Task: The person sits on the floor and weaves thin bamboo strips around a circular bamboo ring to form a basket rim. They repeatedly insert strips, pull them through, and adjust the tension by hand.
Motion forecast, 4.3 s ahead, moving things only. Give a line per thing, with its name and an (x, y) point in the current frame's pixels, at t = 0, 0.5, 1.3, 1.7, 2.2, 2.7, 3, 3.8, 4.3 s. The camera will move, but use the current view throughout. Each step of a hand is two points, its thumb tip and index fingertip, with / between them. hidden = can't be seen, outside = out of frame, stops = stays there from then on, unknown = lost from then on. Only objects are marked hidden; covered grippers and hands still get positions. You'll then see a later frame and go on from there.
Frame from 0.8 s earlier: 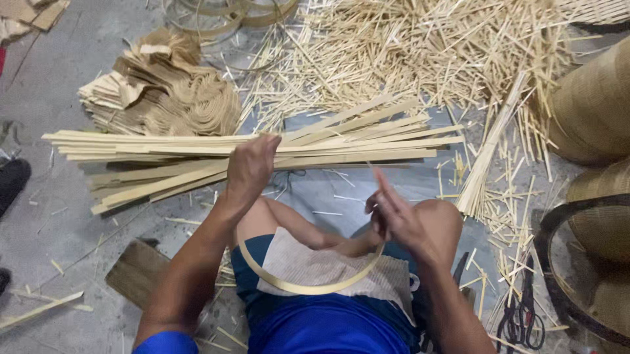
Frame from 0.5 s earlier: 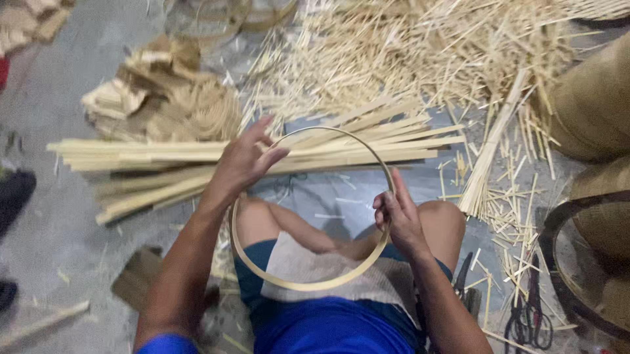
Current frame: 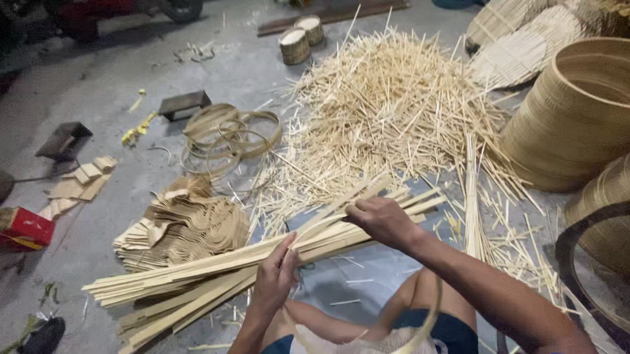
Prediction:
bamboo ring: (359, 285) (374, 268) (338, 237) (343, 249) (207, 137) (207, 137) (207, 137) hidden hidden
wide flat bamboo strip: hidden hidden hidden hidden hidden (287, 257) (300, 252) (281, 270) (287, 280)
left hand: (292, 253)/(289, 235) (318, 283)/(316, 260) (285, 270)/(280, 249) (287, 263)/(275, 246) (292, 235)/(299, 241) (262, 242)/(272, 249) (257, 238)/(269, 245) (237, 276)/(245, 273) (231, 291)/(240, 288)
right hand: (350, 221)/(350, 206) (366, 190)/(370, 179) (399, 217)/(397, 201) (414, 224)/(412, 211) (417, 229)/(403, 226) (408, 227)/(395, 227) (406, 228)/(395, 229) (399, 251)/(394, 249) (417, 242)/(410, 245)

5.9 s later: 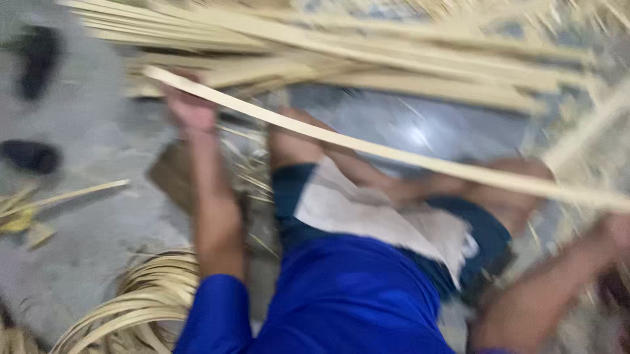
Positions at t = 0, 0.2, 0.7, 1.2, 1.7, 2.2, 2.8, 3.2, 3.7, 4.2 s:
wide flat bamboo strip: (384, 152) (379, 201) (399, 236) (387, 237) (385, 237) (420, 262) (446, 260) (437, 256) (414, 253) (409, 259)
thin bamboo sliver: hidden hidden hidden hidden hidden hidden hidden (564, 173) (573, 200) (512, 236)
left hand: (153, 63)/(161, 49) (168, 20)/(178, 11) (402, 191)/(408, 177) (391, 204)/(401, 185) (385, 201)/(396, 185) (379, 214)/(393, 205) (402, 210)/(420, 197) (397, 206)/(414, 194) (374, 202)/(394, 188) (378, 205)/(390, 192)
right hand: outside outside (432, 212)/(429, 179) (417, 212)/(414, 191) (413, 214)/(413, 195) (596, 166)/(597, 164) (575, 175)/(572, 179) (517, 209)/(518, 215) (542, 237)/(540, 238) (478, 293)/(474, 294)

